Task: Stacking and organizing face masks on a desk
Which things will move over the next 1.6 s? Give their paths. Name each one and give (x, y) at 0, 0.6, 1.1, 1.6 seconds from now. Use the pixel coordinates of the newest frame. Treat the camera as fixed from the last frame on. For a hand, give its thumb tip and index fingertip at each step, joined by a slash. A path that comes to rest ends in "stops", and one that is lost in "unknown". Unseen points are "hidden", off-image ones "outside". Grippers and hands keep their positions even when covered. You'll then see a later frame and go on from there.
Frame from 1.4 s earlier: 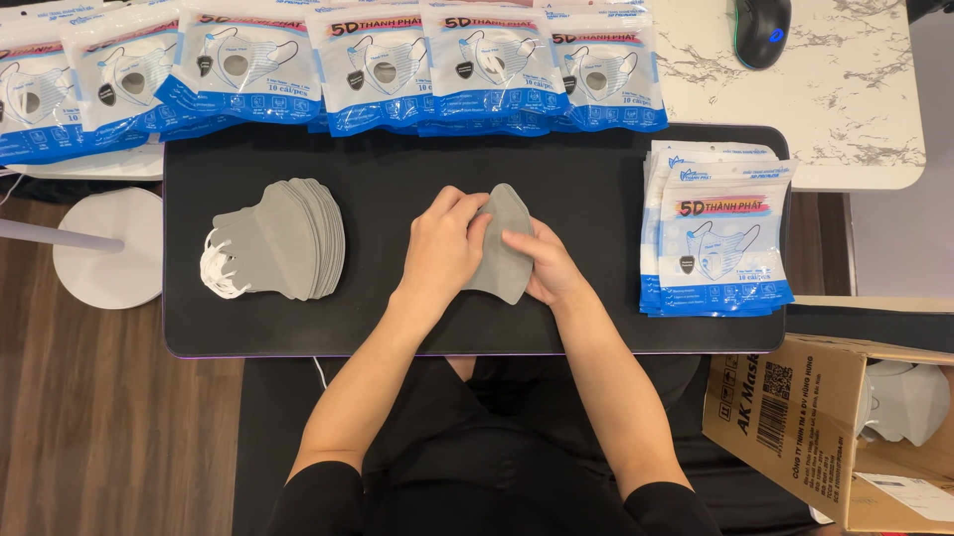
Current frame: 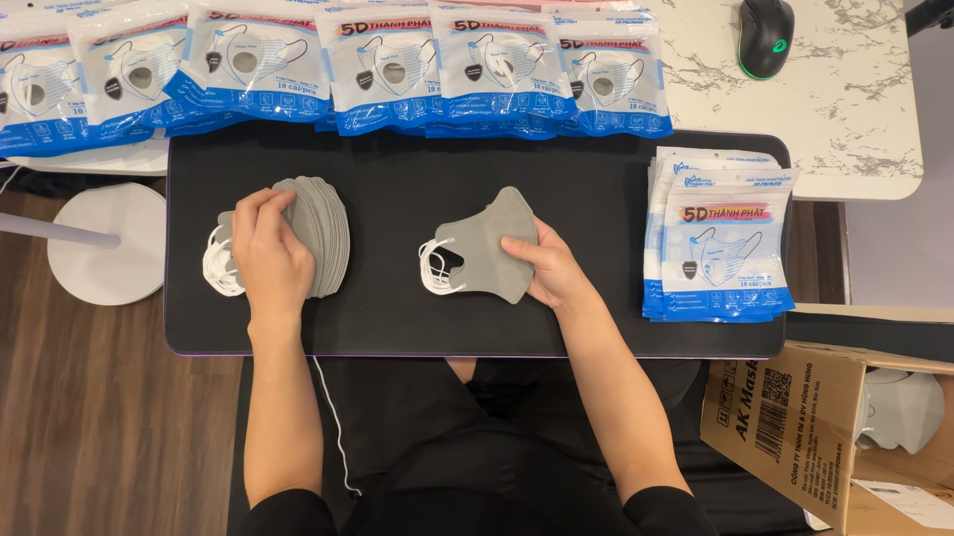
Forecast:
left hand: (276, 213)/(291, 198) (280, 218)/(271, 201) stops

